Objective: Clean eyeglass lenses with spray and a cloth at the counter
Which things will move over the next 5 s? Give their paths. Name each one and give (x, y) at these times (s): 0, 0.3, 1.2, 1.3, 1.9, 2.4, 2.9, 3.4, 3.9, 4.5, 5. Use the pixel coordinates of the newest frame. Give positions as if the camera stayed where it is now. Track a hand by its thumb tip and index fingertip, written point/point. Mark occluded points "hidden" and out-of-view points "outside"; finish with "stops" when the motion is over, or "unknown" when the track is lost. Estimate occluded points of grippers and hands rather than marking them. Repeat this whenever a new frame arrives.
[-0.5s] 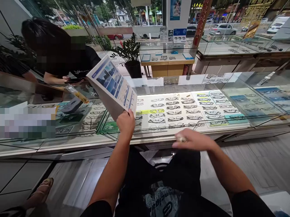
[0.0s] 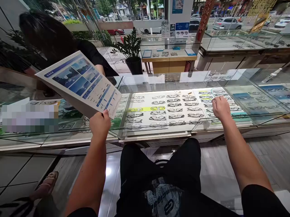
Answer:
small pale cleaning cloth: (214, 100) (214, 104) (218, 104) (219, 103) (218, 103) stops
white counter drawer: (154, 138) (154, 138) (154, 139) (154, 139) (155, 143) (155, 148) (158, 150) stops
black-framed eyeglasses: (177, 123) (177, 123) (177, 123) (177, 123) (177, 123) (177, 123) (177, 123) (177, 123) (177, 123) (178, 120) (181, 138)
left hand: (106, 111)/(106, 117) (104, 113)/(100, 117) (145, 139)/(145, 140) (145, 139)/(145, 141) (145, 147)/(145, 149) (145, 158)/(144, 159) (138, 203)/(138, 198) (178, 128)/(178, 125) (178, 123)/(176, 120) (176, 121)/(176, 121) (177, 141)/(175, 141)

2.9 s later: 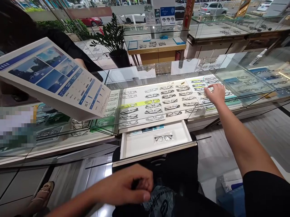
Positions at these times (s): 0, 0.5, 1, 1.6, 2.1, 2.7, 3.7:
black-framed eyeglasses: (173, 113) (173, 113) (173, 113) (174, 111) (179, 127) (180, 102) (177, 99)
left hand: (145, 194)/(144, 189) (175, 118)/(174, 115) (174, 114)/(172, 112) (172, 113)/(172, 112) (175, 131)/(174, 130) (173, 108)/(171, 109) (173, 102)/(172, 102)

